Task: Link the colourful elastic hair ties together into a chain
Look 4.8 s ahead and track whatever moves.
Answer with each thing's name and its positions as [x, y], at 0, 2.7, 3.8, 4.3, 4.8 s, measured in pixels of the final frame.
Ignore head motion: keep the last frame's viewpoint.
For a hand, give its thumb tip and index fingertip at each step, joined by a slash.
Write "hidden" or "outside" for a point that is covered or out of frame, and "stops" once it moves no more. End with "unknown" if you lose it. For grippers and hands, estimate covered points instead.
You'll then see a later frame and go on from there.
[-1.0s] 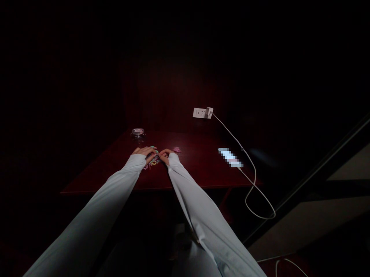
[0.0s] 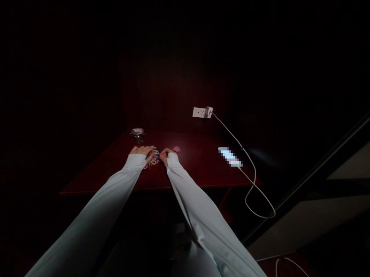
left hand: [152, 153]/[152, 154] [155, 153]/[156, 155] [154, 152]/[156, 154] [142, 146]/[143, 146] [130, 148]/[133, 150]

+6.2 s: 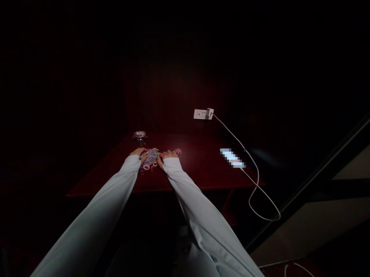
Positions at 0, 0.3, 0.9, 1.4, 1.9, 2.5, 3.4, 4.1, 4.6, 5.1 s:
left hand: [148, 155]/[148, 153] [139, 148]/[139, 147] [138, 147]/[138, 146] [142, 149]/[146, 146] [146, 152]/[147, 152] [133, 150]/[134, 147] [134, 153]/[133, 153] [130, 149]/[126, 147] [138, 148]/[144, 149] [152, 160]/[150, 153]

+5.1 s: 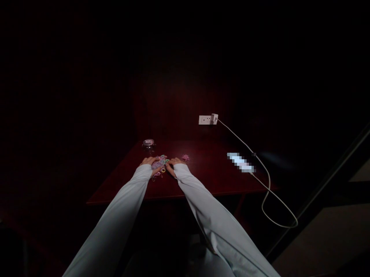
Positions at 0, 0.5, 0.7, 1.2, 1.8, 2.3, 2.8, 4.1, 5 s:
left hand: [161, 167]/[159, 160] [154, 157]/[154, 155] [151, 155]/[151, 152] [152, 156]/[154, 151] [152, 156]/[156, 156] [148, 155]/[150, 158] [151, 157]/[153, 159] [155, 160]/[155, 161] [160, 158]/[161, 159]
right hand: [166, 165]/[166, 167] [165, 165]/[165, 166] [165, 165]/[165, 166] [165, 166]/[163, 162] [160, 168]/[156, 163] [159, 169]/[156, 162] [158, 171]/[156, 163] [156, 170]/[155, 165] [162, 163]/[162, 162]

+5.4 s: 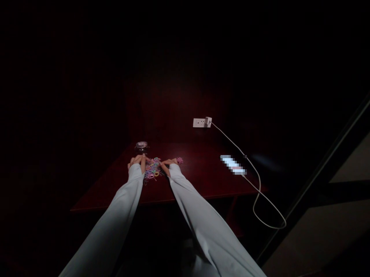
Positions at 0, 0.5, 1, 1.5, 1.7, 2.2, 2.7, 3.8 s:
left hand: [143, 155]/[149, 161] [155, 160]/[155, 160] [155, 160]/[156, 162] [157, 161]/[158, 162] [157, 161]/[158, 162] [156, 161]/[157, 163] [152, 159]/[152, 164] [155, 160]/[156, 164]

